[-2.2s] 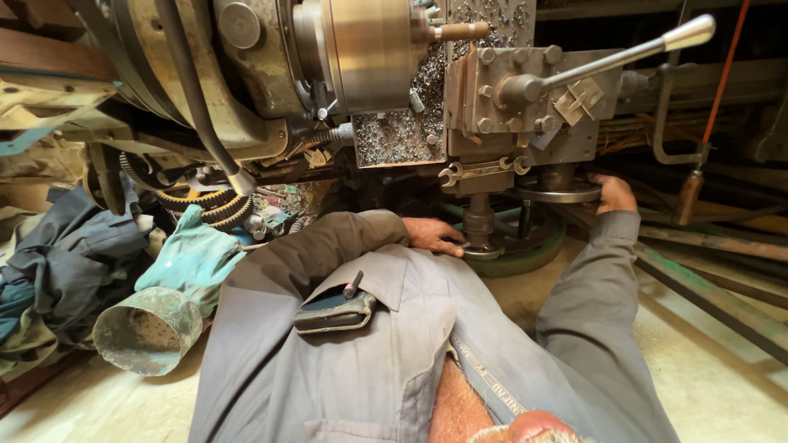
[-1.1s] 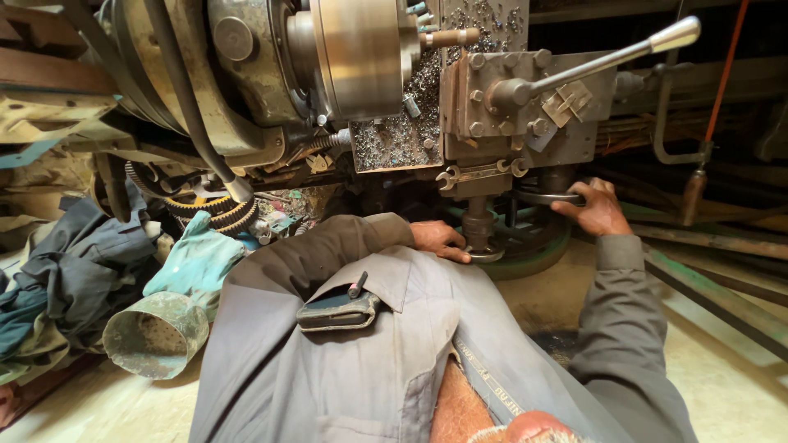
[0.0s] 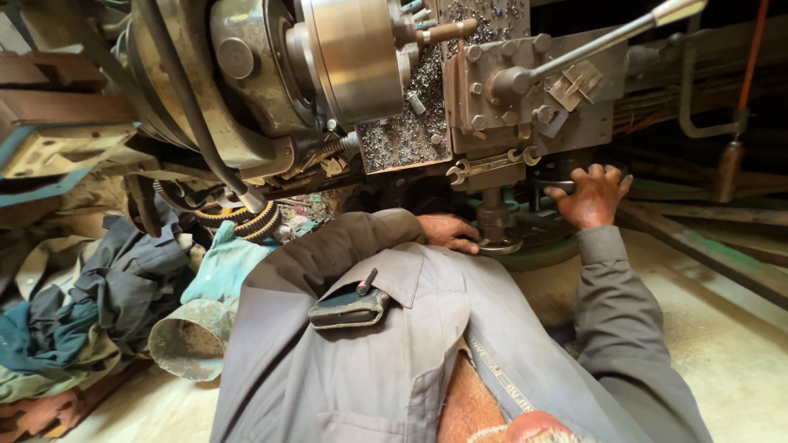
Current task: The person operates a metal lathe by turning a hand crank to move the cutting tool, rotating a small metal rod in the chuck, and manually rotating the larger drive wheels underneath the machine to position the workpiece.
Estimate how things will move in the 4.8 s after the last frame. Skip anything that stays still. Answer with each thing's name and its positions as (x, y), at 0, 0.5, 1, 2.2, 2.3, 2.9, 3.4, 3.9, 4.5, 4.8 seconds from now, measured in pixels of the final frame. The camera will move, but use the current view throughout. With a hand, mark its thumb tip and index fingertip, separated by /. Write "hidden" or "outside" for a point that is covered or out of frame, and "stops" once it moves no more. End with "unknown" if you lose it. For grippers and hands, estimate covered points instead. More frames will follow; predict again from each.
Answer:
right hand: (546, 191)/(573, 186) (539, 189)/(565, 186) (534, 188)/(561, 184) (610, 162)/(605, 155) (611, 162)/(603, 156) (612, 157)/(600, 158) (609, 151)/(604, 156) (550, 193)/(571, 183) (533, 188)/(555, 186) (528, 187)/(546, 189)

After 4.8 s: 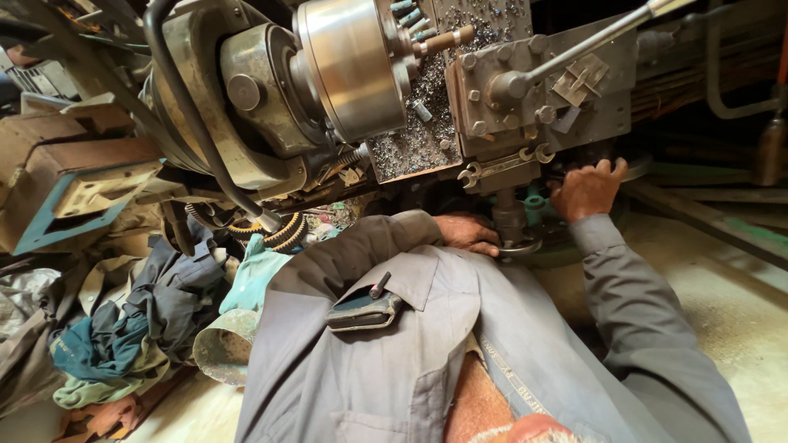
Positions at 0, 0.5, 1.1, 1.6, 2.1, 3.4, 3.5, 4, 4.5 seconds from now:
left hand: (496, 254)/(497, 248) (498, 254)/(492, 250) (497, 253)/(495, 248) (490, 252)/(499, 229) (489, 252)/(497, 232) (495, 252)/(494, 231) (497, 251)/(495, 230) (498, 251)/(491, 233) (491, 253)/(487, 232)
right hand: (553, 183)/(573, 184) (559, 184)/(590, 175) (628, 157)/(657, 141) (636, 153)/(639, 142) (639, 146)/(627, 148) (617, 147)/(634, 143) (597, 170)/(619, 158) (565, 184)/(590, 175) (552, 181)/(578, 182)

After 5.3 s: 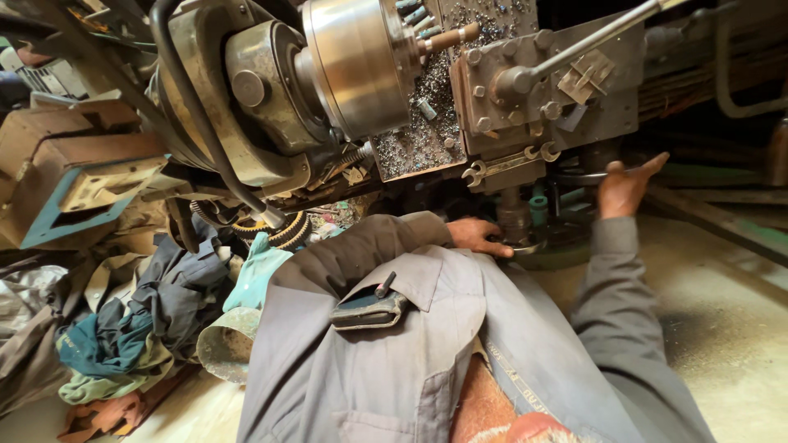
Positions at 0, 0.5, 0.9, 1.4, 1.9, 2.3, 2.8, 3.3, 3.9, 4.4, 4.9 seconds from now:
large steel carriage handwheel: (595, 175) (602, 177) (607, 176) (592, 181) (603, 179) (611, 175) (610, 175) stops
left hand: (508, 254)/(498, 240) (502, 255)/(505, 234) (503, 255)/(506, 236) (508, 257)/(503, 240) (504, 256)/(502, 238) (503, 256)/(502, 240) (502, 256)/(503, 239) (508, 258)/(504, 246) (489, 244)/(493, 231) (233, 295)/(236, 262) (127, 197)/(56, 194)
right hand: (616, 163)/(669, 148) (656, 147)/(653, 144) (658, 145)/(645, 145) (604, 181)/(625, 165) (570, 185)/(595, 183) (563, 186)/(582, 187) (562, 185)/(576, 188) (629, 161)/(673, 148) (652, 152)/(657, 145) (649, 146)/(635, 149) (649, 143)/(639, 146)

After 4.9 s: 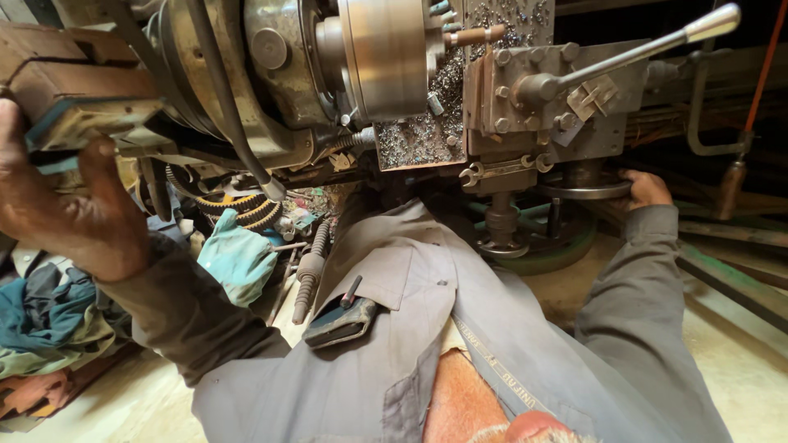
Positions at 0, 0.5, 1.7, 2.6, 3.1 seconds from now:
large steel carriage handwheel: (586, 190) (569, 194) stops
steel vernier caliper: hidden hidden (321, 203) (466, 28) (360, 107)
left hand: (98, 139)/(9, 120) (269, 200)/(262, 201) (279, 235)/(280, 237) (352, 230)/(341, 218) (328, 227)/(312, 218)
right hand: (621, 165)/(611, 167) (621, 162)/(627, 163) (340, 248)/(316, 216) (466, 43)/(477, 18) (397, 109)/(393, 91)

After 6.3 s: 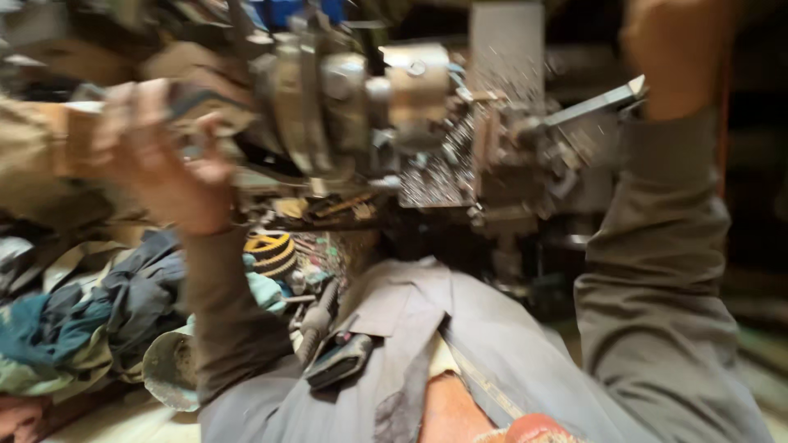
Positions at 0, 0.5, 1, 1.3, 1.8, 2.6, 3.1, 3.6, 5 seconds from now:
large steel carriage handwheel: (572, 226) (572, 226) (572, 226) (572, 226) (572, 226) (565, 246) (567, 257) (562, 257) (569, 253)
small cross-slide hand crank: (504, 272) (504, 272) (504, 272) (504, 272) (504, 272) (504, 272) (491, 296) (490, 290) (507, 284)
round steel lathe chuck: (416, 86) (416, 86) (416, 86) (416, 86) (392, 116) (381, 121) stops

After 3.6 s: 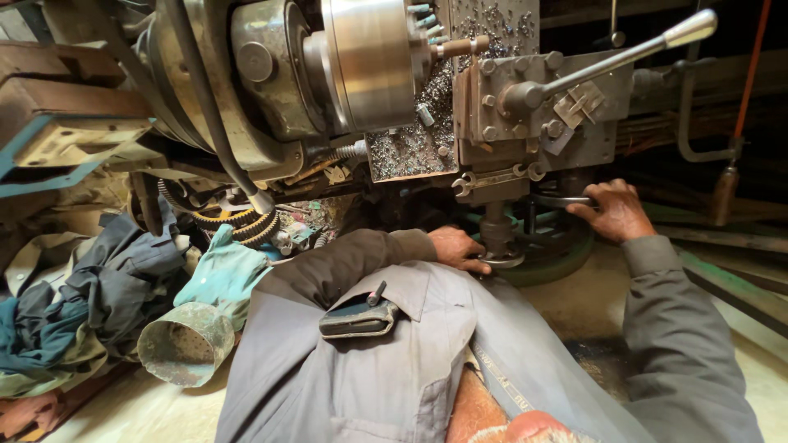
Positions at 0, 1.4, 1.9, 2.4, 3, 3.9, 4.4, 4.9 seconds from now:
large steel carriage handwheel: (571, 201) (586, 193) (584, 194) (570, 198) (580, 200) stops
small cross-slide hand crank: (500, 260) (520, 251) stops
left hand: (487, 273)/(477, 260) (488, 261)/(486, 254) (486, 262)/(480, 256) (499, 266)/(485, 262) (486, 262)/(489, 240) (498, 267)/(483, 246) stops
right hand: (571, 210)/(587, 198) (548, 200)/(567, 203) (547, 203)/(565, 208) (604, 184)/(638, 178) (624, 180)/(620, 177) (573, 209)/(592, 197) (547, 200)/(567, 203) (546, 200)/(556, 209)

